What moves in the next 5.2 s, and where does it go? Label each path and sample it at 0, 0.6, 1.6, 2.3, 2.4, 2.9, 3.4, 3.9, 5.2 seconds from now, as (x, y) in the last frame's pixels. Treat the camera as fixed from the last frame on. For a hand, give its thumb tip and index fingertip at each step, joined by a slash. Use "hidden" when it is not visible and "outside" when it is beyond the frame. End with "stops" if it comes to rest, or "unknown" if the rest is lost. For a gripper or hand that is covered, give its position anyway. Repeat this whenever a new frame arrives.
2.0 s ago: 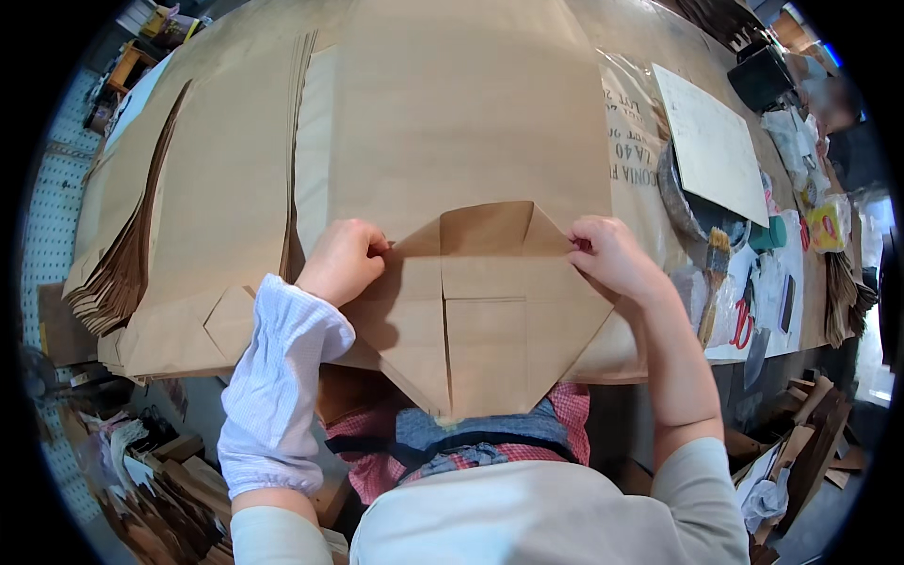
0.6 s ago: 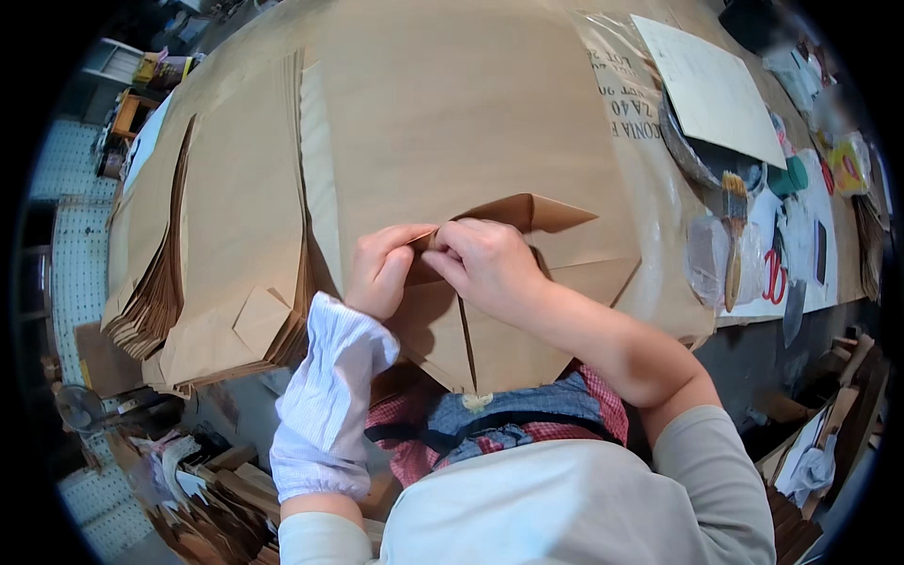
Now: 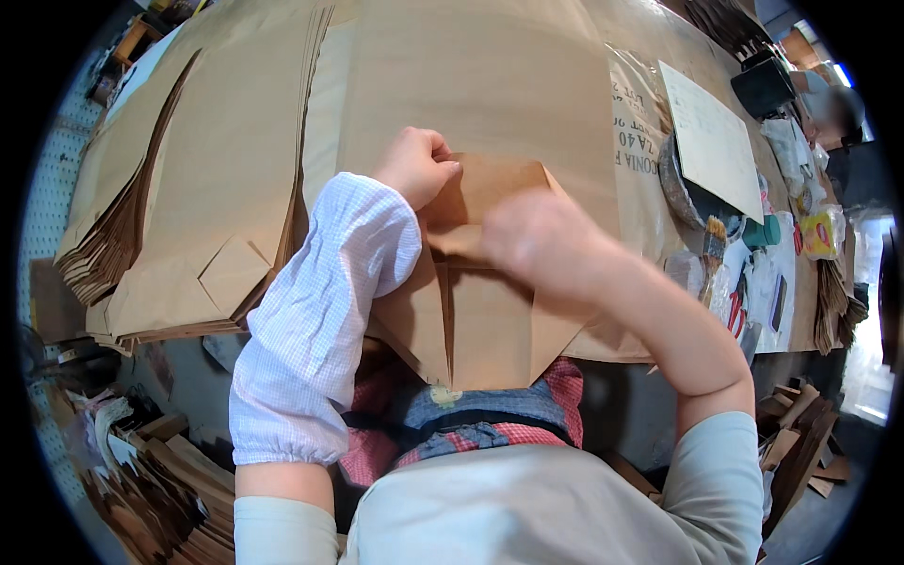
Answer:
brown paper bag: (477, 144) (480, 145) (492, 128) (482, 128) (481, 123) (492, 127) (469, 148) (478, 155) (482, 150)
wooden-handled glue brush: (712, 263) (712, 263) (712, 263) (750, 234) (745, 235) (762, 222) (484, 251) (600, 281) (547, 269)
left hand: (457, 171)/(441, 170) (426, 270)/(418, 263) (425, 313)/(420, 261) (409, 335)/(411, 265) (399, 334)/(405, 260) (439, 337)/(428, 213) (450, 326)/(441, 204) (443, 323)/(434, 241) (439, 245)/(416, 238)
right hand: (510, 259)/(502, 253) (560, 294)/(541, 253) (687, 297)/(682, 265) (750, 224)/(747, 223) (742, 236)/(740, 228) (779, 221)/(768, 218) (464, 246)/(464, 259) (597, 269)/(598, 272) (532, 260)/(536, 266)

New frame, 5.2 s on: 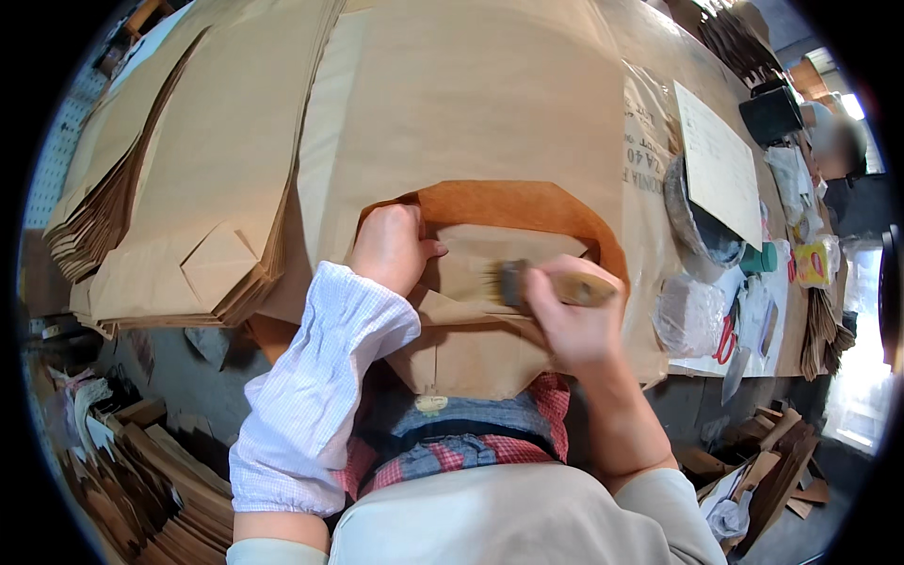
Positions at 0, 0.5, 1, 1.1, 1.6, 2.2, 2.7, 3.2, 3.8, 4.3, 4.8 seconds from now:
brown paper bag: (487, 155) (480, 149) (481, 164) (478, 163) (480, 163) (476, 165) (473, 173) (481, 172) (485, 151) (471, 146) (500, 128)
wooden-handled glue brush: (548, 285) (630, 196) (547, 197) (547, 198) (520, 321) (520, 405) (506, 368) (540, 398) (580, 197) (458, 187) (668, 279)
left hand: (435, 251)/(411, 242) (448, 261)/(445, 263) (400, 244)/(383, 197) (422, 248)/(410, 196) (435, 277)/(439, 221) (433, 275)/(439, 220) (430, 251)/(443, 225) (430, 253)/(442, 226) (426, 265)/(443, 236) (427, 272)/(418, 243) (416, 264)/(411, 237)
right hand: (532, 274)/(536, 281) (657, 217)/(634, 190) (586, 207)/(555, 187) (585, 207)/(554, 187) (542, 305)/(523, 295) (517, 414)/(512, 401) (498, 358)/(498, 362) (535, 410)/(532, 391) (566, 188)/(568, 189) (445, 181)/(450, 187) (664, 275)/(669, 246)

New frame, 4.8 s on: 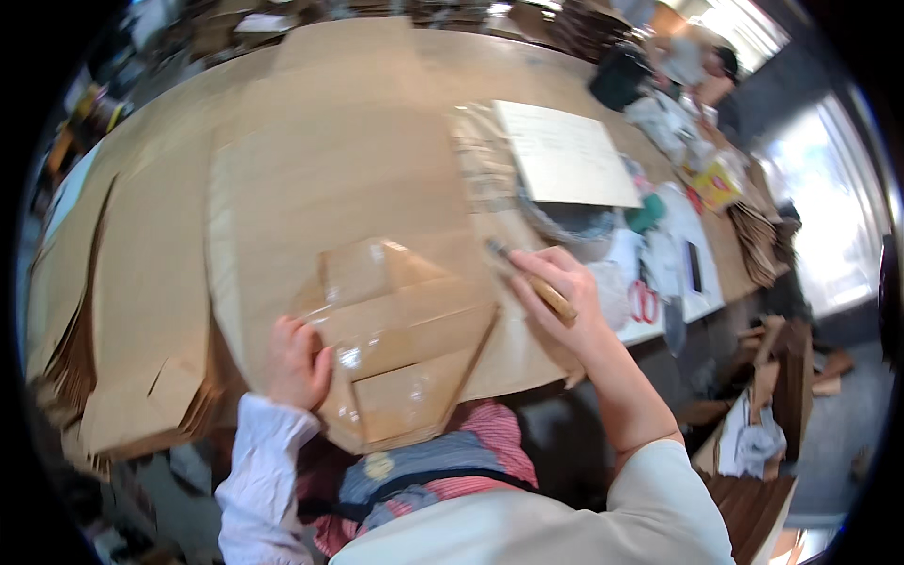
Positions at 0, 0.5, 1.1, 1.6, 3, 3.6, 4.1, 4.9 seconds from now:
brown paper bag: (353, 219) (352, 229) (353, 252) (352, 252) (358, 240) (146, 278) (159, 283) (159, 283)
brown paper bag: hidden hidden hidden hidden (266, 256) (266, 256) (266, 256) (334, 245)
wooden-handled glue brush: (534, 282) (590, 276) stops
left hand: (326, 352)/(313, 332) (296, 315)/(293, 285) (317, 390)/(324, 351) (330, 427)/(345, 401) (367, 385)/(336, 327) (119, 379)/(115, 344) (171, 422)/(172, 379) (330, 363)/(319, 330)
right hand: (524, 281)/(517, 256) (449, 279)/(447, 273) (467, 349)/(431, 330) (456, 396)/(443, 372) (421, 358)/(429, 296) (418, 310)/(411, 297) (450, 308)/(444, 280) (433, 335)/(412, 305)

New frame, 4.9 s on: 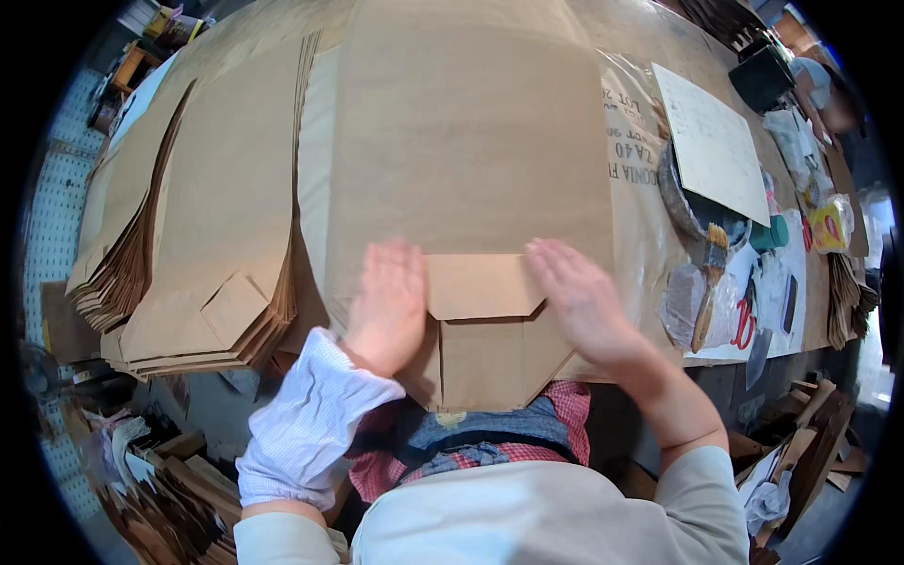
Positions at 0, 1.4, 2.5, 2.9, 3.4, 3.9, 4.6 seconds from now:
brown paper bag: (472, 184) (463, 192) (463, 199) (460, 203) (508, 181) (520, 151) (520, 167)
wooden-handled glue brush: (710, 280) (710, 280) (710, 280) (710, 280) (709, 282) (744, 225) (739, 278)
left hand: (422, 303)/(417, 264) (443, 214)/(451, 198) (395, 301)/(402, 274) (406, 334)/(419, 309) (423, 362)/(423, 303) (402, 374)/(399, 320) (442, 367)/(426, 247)
right hand: (544, 298)/(530, 260) (450, 285)/(460, 285) (589, 307)/(563, 268) (558, 305)/(566, 305) (706, 322)/(702, 295) (746, 216)/(744, 219) (774, 274)/(758, 269)

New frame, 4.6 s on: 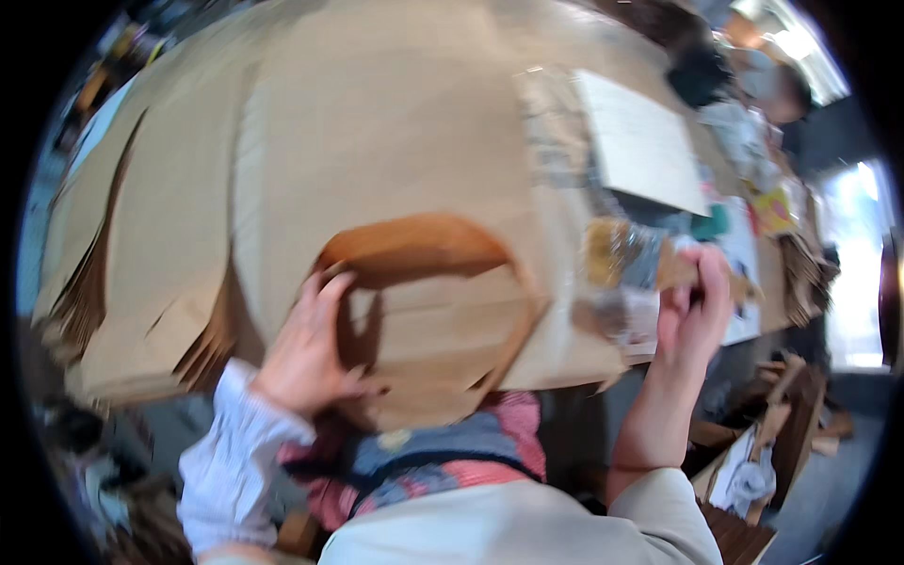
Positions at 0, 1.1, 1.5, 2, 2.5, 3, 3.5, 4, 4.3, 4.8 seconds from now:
brown paper bag: (395, 184) (377, 206) (374, 208) (387, 207) (383, 205) (382, 210) (386, 213) (387, 214) (381, 216) (378, 218)
wooden-handled glue brush: (671, 268) (448, 349) (449, 310) (384, 327) (528, 264) (454, 243) (437, 257) (482, 420) (446, 453) (439, 413)
left hand: (373, 389)/(345, 272) (350, 385)/(334, 345) (358, 361)/(345, 337) (354, 306)/(343, 300) (350, 310)/(353, 308) (323, 310)/(300, 270) (363, 358)/(359, 301) (364, 332)/(356, 280) (364, 326)/(355, 278) (358, 306)/(363, 279)
right hand: (708, 258)/(689, 256) (474, 349)/(466, 332) (466, 309)/(459, 298) (383, 316)/(389, 327) (564, 267)/(542, 250) (500, 241)/(464, 228) (477, 245)/(445, 237) (505, 429)/(479, 408) (464, 454)/(452, 441) (435, 394)/(438, 393)

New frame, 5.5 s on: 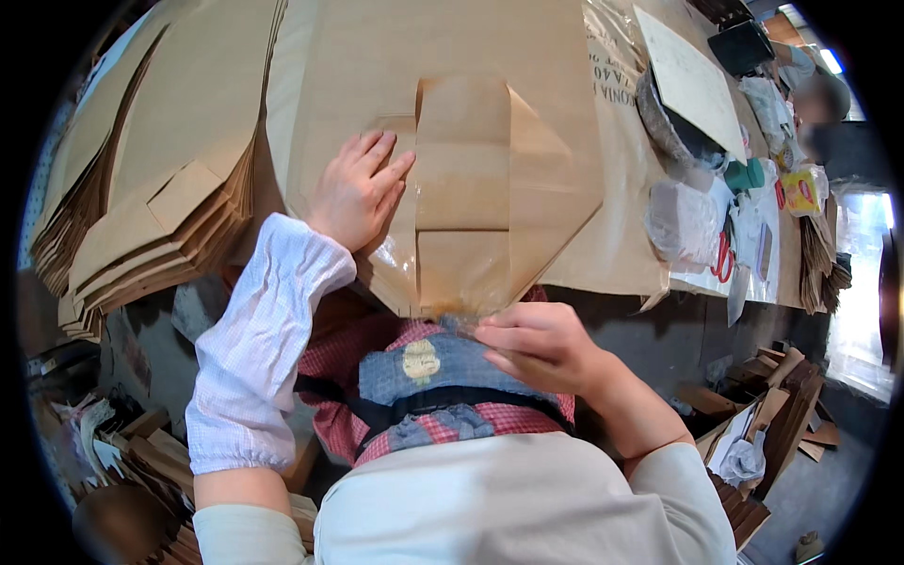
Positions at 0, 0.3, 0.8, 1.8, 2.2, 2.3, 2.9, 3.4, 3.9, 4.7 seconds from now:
brown paper bag: (441, 96) (445, 82) (441, 74) (438, 75) (448, 83) (449, 84) (452, 91) (449, 82) (444, 89) (441, 82)
wooden-handled glue brush: (487, 335) (603, 151) (496, 94) (696, 194) stops
left hand: (393, 184)/(408, 156) (390, 194)/(405, 163) (395, 200)/(387, 169) (358, 185)/(356, 148) (363, 176)/(367, 166) (356, 184)/(366, 167) (366, 282)/(393, 253) (380, 242)/(377, 228) (407, 173)/(368, 181) (441, 255)/(434, 171)
right hand: (499, 358)/(492, 343) (582, 164)/(578, 153) (477, 99)/(480, 97) (636, 229)/(638, 195) (551, 180)/(543, 170) (553, 198)/(541, 180) (540, 274)/(535, 247) (541, 249)/(551, 236) (509, 183)/(537, 191) (441, 252)/(453, 171)

